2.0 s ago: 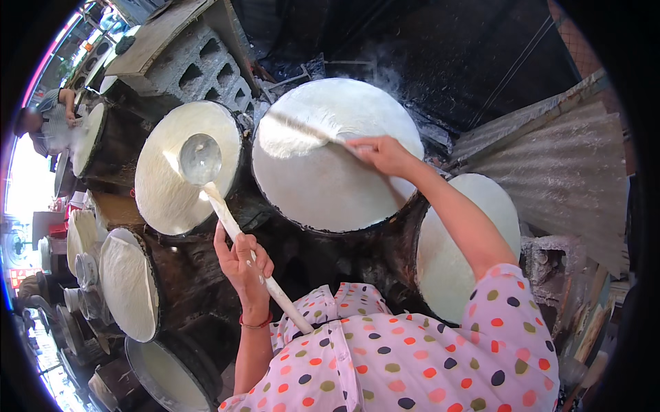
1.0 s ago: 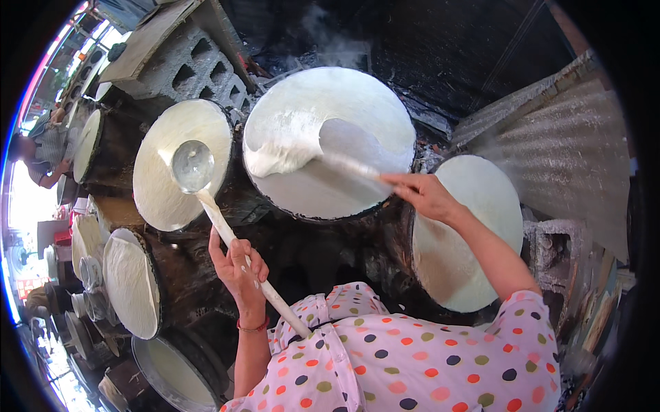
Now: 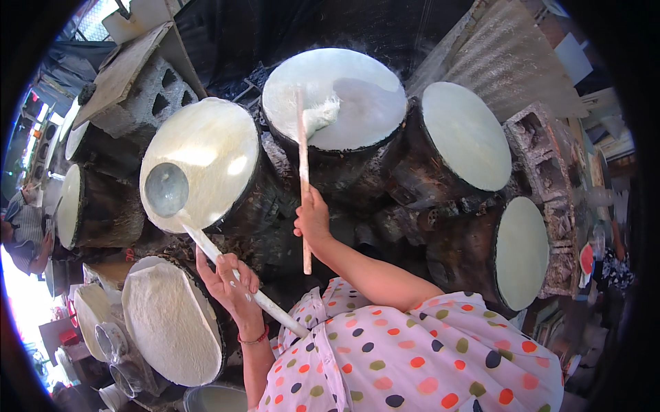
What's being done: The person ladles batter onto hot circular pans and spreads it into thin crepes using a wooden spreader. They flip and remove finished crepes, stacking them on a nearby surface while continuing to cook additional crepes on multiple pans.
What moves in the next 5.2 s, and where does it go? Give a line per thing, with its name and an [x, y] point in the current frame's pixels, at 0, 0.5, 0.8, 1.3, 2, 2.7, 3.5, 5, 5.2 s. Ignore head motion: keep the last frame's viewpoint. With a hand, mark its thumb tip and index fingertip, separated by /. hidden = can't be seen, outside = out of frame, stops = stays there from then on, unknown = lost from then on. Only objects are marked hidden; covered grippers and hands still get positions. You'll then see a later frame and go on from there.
metal ladle with long white handle: [212, 251] [220, 251] [235, 243] [261, 227] [287, 205] [278, 205] [275, 210] [354, 155] [333, 191]
flat wooden spreader stick: [304, 180] [328, 188] [376, 175] [400, 165] [388, 137] [391, 114] [377, 107] [369, 155] [379, 165]
left hand: [219, 257]/[201, 243] [225, 258]/[209, 238] [241, 248]/[221, 227] [269, 232]/[246, 212] [297, 212]/[272, 193] [286, 208]/[262, 195] [284, 217]/[260, 200] [341, 131]/[343, 131] [311, 168]/[308, 161]
right hand: [306, 193]/[301, 186] [332, 201]/[327, 203] [384, 194]/[377, 197] [408, 183]/[406, 190] [408, 163]/[410, 167] [402, 141]/[399, 130] [383, 127]/[382, 118] [389, 175]/[381, 166] [401, 195]/[392, 181]

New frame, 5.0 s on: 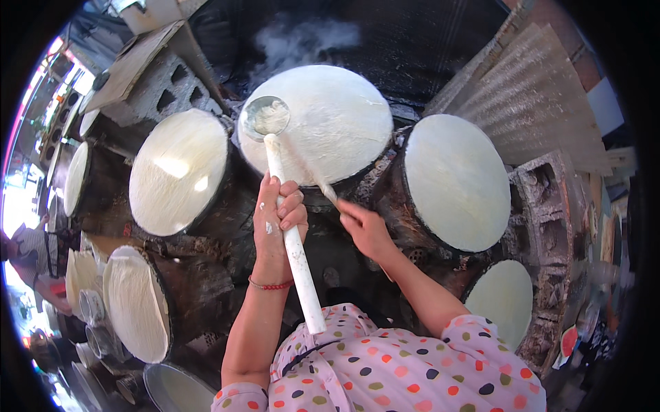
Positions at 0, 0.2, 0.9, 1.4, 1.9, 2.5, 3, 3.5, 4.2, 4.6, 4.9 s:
metal ladle with long white handle: [284, 201] [251, 237] [159, 399] [152, 406] [138, 398] [131, 395] [121, 366] [114, 351] [117, 358] [125, 367] [122, 358]
flat wooden spreader stick: [328, 192] [339, 203] [141, 258] [127, 253] [115, 257] [56, 271] [253, 131] [240, 100] [163, 109] [162, 106] [144, 91]
large thin round crepe with folded edge: [136, 304] [136, 304] [136, 304] [140, 309] [126, 310] [97, 334] [181, 178] [187, 172] [199, 175] [207, 172] [183, 168]
left hand: [272, 175]/[279, 172] [230, 213]/[234, 203] [150, 399]/[154, 399] [149, 409]/[153, 410] [130, 398]/[133, 399] [126, 396]/[131, 398] [116, 369]/[121, 370] [108, 352]/[114, 355] [114, 364]/[118, 364] [122, 373]/[125, 372] [118, 365]/[121, 365]
right hand: [344, 216]/[341, 204] [356, 239]/[352, 222] [182, 270]/[179, 268] [137, 250]/[139, 243] [123, 259]/[127, 252] [82, 279]/[89, 275] [240, 153]/[244, 155] [239, 130]/[246, 131] [189, 111]/[186, 109] [187, 112]/[186, 105] [163, 105]/[167, 101]

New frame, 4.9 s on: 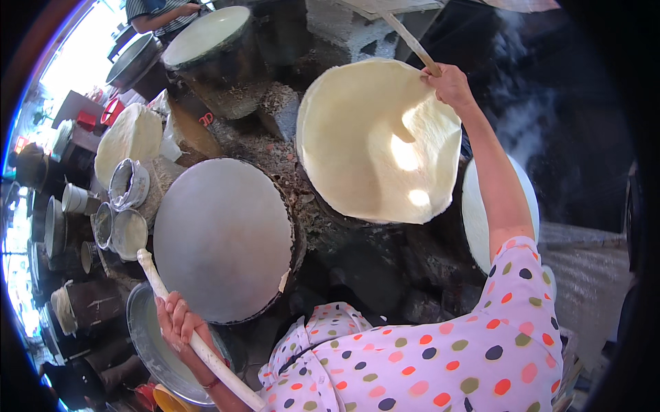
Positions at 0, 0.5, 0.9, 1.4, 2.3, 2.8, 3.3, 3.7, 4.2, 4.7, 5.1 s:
metal ladle with long white handle: [167, 299] [189, 274] [276, 326] [245, 411] outside [257, 405] [195, 356] [172, 376] [213, 382] [206, 368] [146, 397]
flat wooden spreader stick: [412, 43] [588, 303] outside hidden outside outside outside [181, 343] [208, 347] [203, 353] [148, 369]
large thin round crepe with folded edge: [377, 141] [461, 218] outside hidden outside outside outside hidden hidden hidden hidden
large thin round pale crepe: hidden [459, 265] outside hidden hidden hidden hidden hidden hidden hidden hidden
left hand: [153, 303]/[162, 309] [176, 271]/[186, 275] [266, 326]/[287, 311] [234, 399]/[227, 409] outside [250, 397]/[239, 402] [191, 345]/[196, 347] [166, 370]/[168, 369] [204, 378]/[203, 373] [198, 367]/[204, 369] [143, 400]/[141, 393]
right hand: [422, 77]/[423, 76] [564, 299]/[568, 281] outside unknown

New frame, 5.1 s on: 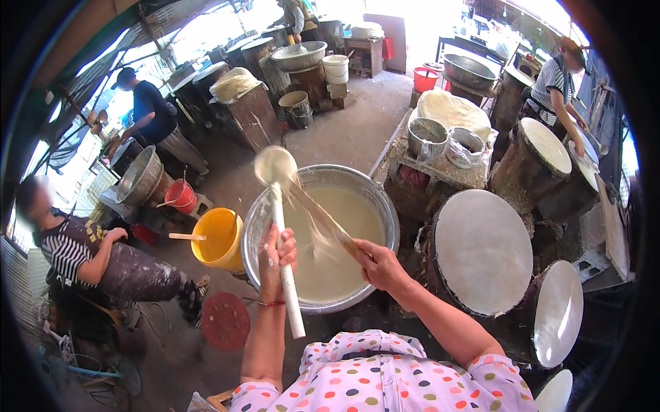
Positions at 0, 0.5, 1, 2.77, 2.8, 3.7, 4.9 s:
metal ladle with long white handle: [280, 232] [294, 252] [426, 231] [477, 242] [476, 242] [453, 225] [435, 261]
flat wooden spreader stick: [340, 234] [357, 231] [467, 281] [493, 274] [502, 287] [487, 255] [494, 239]
left hand: [274, 228]/[282, 223] [287, 233]/[292, 240] [424, 215]/[424, 222] [476, 250]/[482, 229] [474, 250]/[481, 229] [454, 226]/[456, 212] [443, 258]/[451, 249]
right hand: [355, 254]/[349, 245] [376, 255]/[371, 240] [465, 322]/[476, 308] [486, 304]/[492, 297] [490, 309]/[496, 302] [482, 289]/[487, 277] [501, 262]/[498, 254]

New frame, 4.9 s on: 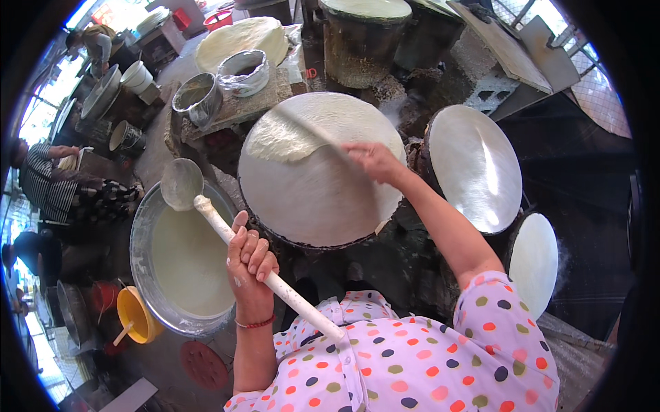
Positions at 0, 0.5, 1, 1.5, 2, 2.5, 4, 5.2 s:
metal ladle with long white handle: [232, 241] [233, 260] [244, 263] [253, 266] [205, 278] [170, 302] [225, 306] [256, 301]
flat wooden spreader stick: [328, 140] [318, 172] [330, 193] [358, 169] [290, 208] [272, 246] [380, 253] [391, 153]
left hand: [238, 231]/[245, 211] [241, 249]/[240, 230] [252, 252]/[251, 232] [261, 256]/[262, 236] [213, 272]/[215, 254] [175, 297]/[177, 279] [235, 302]/[243, 284] [263, 294]/[270, 274]
right hand: [352, 158]/[345, 151] [357, 186]/[347, 180] [377, 199]/[362, 189] [382, 206]/[374, 193] [303, 250]/[303, 232] [268, 261]/[264, 256] [379, 272]/[376, 279] [405, 184]/[401, 174]

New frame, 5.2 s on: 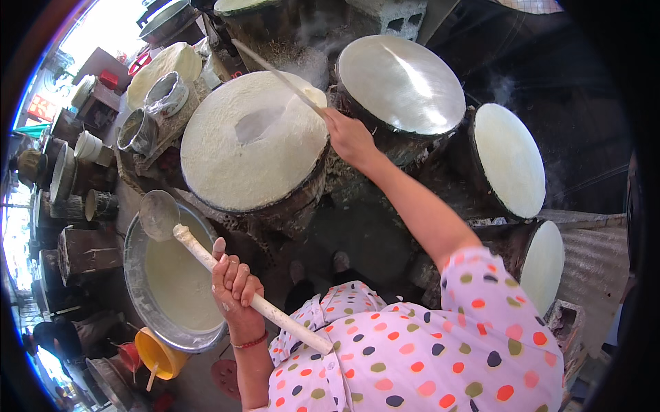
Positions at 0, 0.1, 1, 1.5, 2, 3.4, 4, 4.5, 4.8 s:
metal ladle with long white handle: [217, 268] [217, 258] [199, 227] [188, 223] [235, 194] [359, 208] [183, 291] [214, 326] [229, 306]
flat wooden spreader stick: [304, 99] [334, 116] [307, 166] [311, 151] [289, 197] [451, 280] [231, 232] [219, 274] [225, 272]
left hand: [220, 259]/[221, 238] [221, 250]/[222, 229] [202, 219]/[207, 198] [190, 212]/[197, 196] [239, 187]/[233, 175] [354, 191]/[348, 206] [170, 281]/[179, 282] [205, 320]/[207, 317] [221, 299]/[222, 300]
right hand: [328, 119]/[324, 114] [345, 143]/[343, 129] [312, 181]/[313, 168] [319, 162]/[318, 152] [293, 220]/[292, 204] [421, 298]/[425, 290] [260, 241]/[249, 227] [234, 263]/[232, 266] [238, 263]/[237, 266]

